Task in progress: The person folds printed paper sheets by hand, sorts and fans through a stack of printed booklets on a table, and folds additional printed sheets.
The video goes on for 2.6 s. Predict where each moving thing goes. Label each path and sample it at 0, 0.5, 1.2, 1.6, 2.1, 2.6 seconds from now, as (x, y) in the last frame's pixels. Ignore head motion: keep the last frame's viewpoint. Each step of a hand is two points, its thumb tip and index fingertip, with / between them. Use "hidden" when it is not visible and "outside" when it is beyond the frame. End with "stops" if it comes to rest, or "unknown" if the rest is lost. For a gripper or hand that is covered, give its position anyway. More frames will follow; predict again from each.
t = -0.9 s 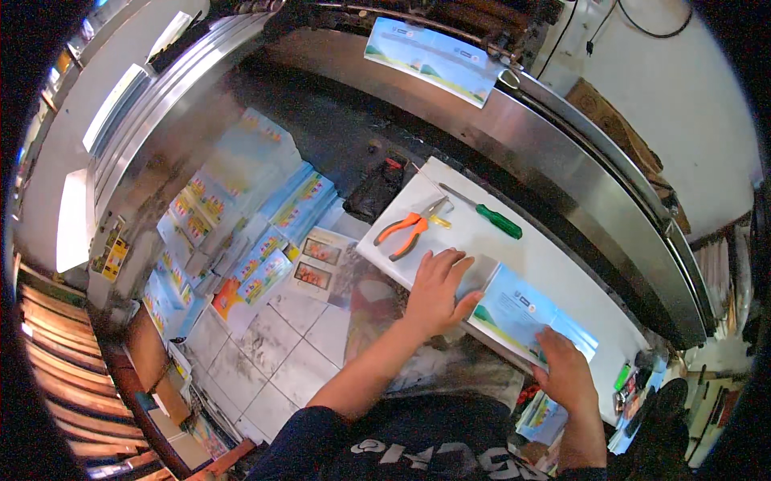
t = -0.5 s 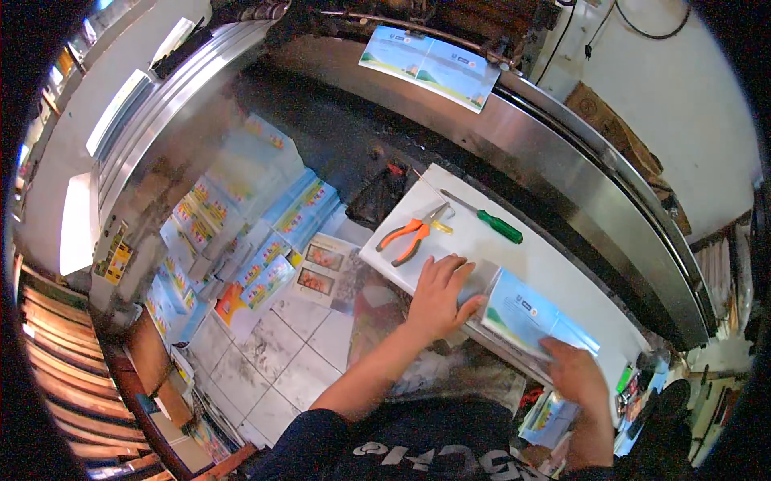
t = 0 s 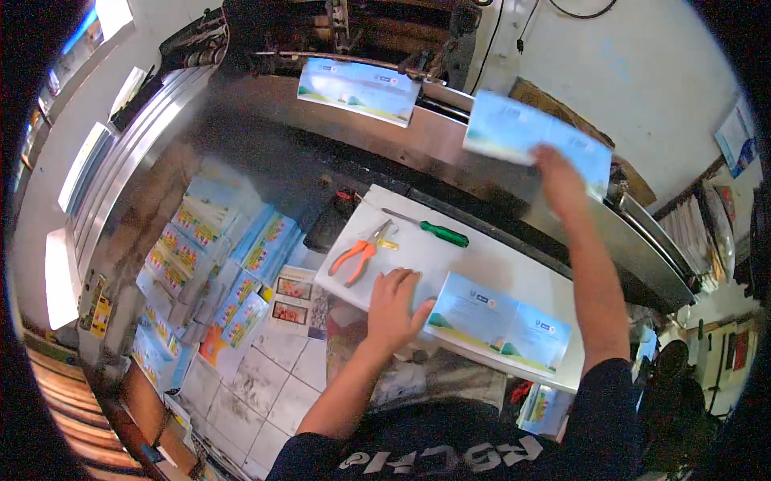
light blue printed booklet: (536, 142) (536, 197) (502, 133) (480, 131) (432, 114) (432, 114)
right hand: (550, 171)/(541, 150) (627, 190)/(619, 170) (503, 137)/(516, 119) (497, 138)/(510, 113) (498, 371)/(505, 326) (543, 315)/(541, 304)

